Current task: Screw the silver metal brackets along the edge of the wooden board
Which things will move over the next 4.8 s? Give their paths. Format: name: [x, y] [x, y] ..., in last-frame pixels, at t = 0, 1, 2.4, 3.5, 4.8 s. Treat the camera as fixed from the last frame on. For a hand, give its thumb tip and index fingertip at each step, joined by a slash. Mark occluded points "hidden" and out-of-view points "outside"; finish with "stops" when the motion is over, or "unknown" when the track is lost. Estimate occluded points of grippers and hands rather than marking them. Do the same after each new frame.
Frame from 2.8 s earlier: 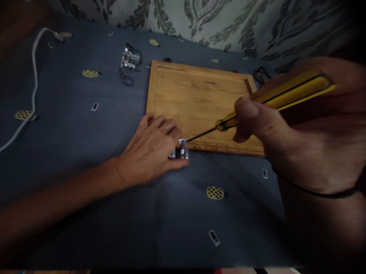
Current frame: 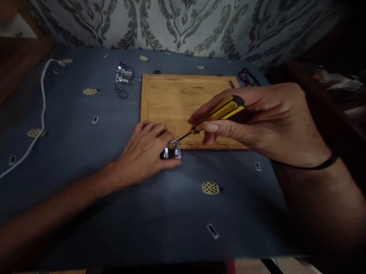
yellow and black screwdriver: [209, 120] [226, 111] [208, 119] [278, 151] [239, 154]
left hand: [179, 161]/[172, 144] [179, 160]/[172, 143] [179, 159]/[171, 144] [172, 168]/[167, 133] [171, 167]/[166, 134]
right hand: [196, 130]/[200, 127] [197, 110]/[230, 114] [185, 122]/[199, 121] [308, 139]/[271, 141] [247, 143]/[230, 140]

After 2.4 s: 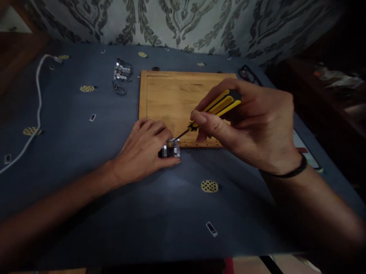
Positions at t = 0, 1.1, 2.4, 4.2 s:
yellow and black screwdriver: [207, 116] [278, 149] [238, 152] [248, 118]
left hand: [178, 158]/[170, 143] [171, 167]/[166, 132] [170, 165]/[164, 132] [182, 166]/[173, 140]
right hand: [183, 119]/[198, 119] [308, 136]/[271, 138] [246, 141]/[229, 138] [254, 107]/[250, 105]

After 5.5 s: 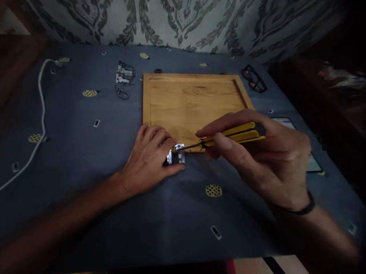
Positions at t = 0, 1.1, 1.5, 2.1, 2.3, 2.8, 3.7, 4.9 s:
yellow and black screwdriver: [220, 139] [259, 130] [233, 139] [223, 141] [223, 143] [235, 138] hidden [266, 147]
left hand: [183, 165]/[176, 147] [182, 163]/[175, 148] [182, 163]/[175, 146] [182, 162]/[176, 147] [182, 162]/[176, 148] [182, 163]/[176, 146] [182, 155]/[172, 137] [134, 117]/[134, 116]
right hand: [206, 136]/[207, 137] [255, 116]/[256, 118] [221, 132]/[226, 132] [206, 139]/[214, 137] [202, 144]/[212, 139] [216, 132]/[222, 131] [222, 128]/[231, 133] [246, 149]/[249, 142]

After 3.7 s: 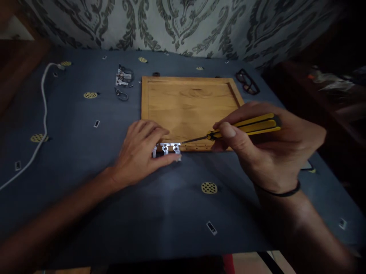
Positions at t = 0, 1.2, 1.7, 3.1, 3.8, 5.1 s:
yellow and black screwdriver: hidden [241, 142] [209, 133] [209, 133] [209, 135] [209, 117]
silver metal bracket: [121, 95] [121, 95] [121, 95] [112, 102] [112, 100] [197, 150]
left hand: [179, 153]/[169, 136] [132, 118]/[133, 116] [132, 118]/[134, 116] [112, 107]/[107, 104] [105, 103]/[106, 108] [196, 149]/[188, 151]
right hand: [213, 125]/[221, 129] [236, 146]/[238, 139] [209, 146]/[200, 135] [211, 143]/[201, 135] [211, 143]/[201, 135] [213, 168]/[198, 156]

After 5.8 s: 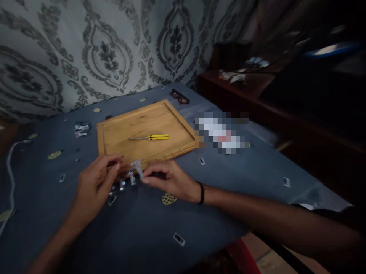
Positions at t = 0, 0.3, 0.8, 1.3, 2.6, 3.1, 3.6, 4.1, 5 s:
left hand: [119, 165]/[123, 160] [105, 163]/[110, 160] [109, 166]/[113, 162] [112, 170]/[115, 166] [143, 189]/[130, 168] [146, 181]/[139, 166] [144, 180]/[139, 169] [143, 179]/[140, 168] [146, 179]/[139, 167]
right hand: [139, 181]/[141, 183] [140, 173]/[144, 174] [138, 177]/[145, 179] [138, 176]/[145, 178] [136, 183]/[143, 185] [139, 181]/[144, 188] [141, 178]/[145, 186] [146, 173]/[139, 172] [147, 176]/[142, 173]

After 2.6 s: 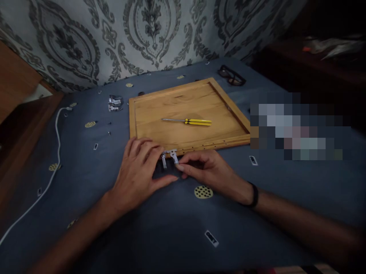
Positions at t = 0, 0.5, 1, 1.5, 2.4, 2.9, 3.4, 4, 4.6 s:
left hand: [176, 176]/[165, 151] [179, 167]/[172, 150] [177, 166]/[172, 153] [175, 165]/[173, 153] [180, 165]/[172, 151] [178, 163]/[173, 151] [179, 162]/[173, 151] [180, 168]/[171, 150] [179, 170]/[170, 151]
right hand: [173, 168]/[177, 171] [175, 167]/[179, 175] [176, 163]/[179, 173] [183, 159]/[175, 157] [183, 163]/[175, 158] [188, 161]/[177, 158] [186, 160]/[176, 158] stops

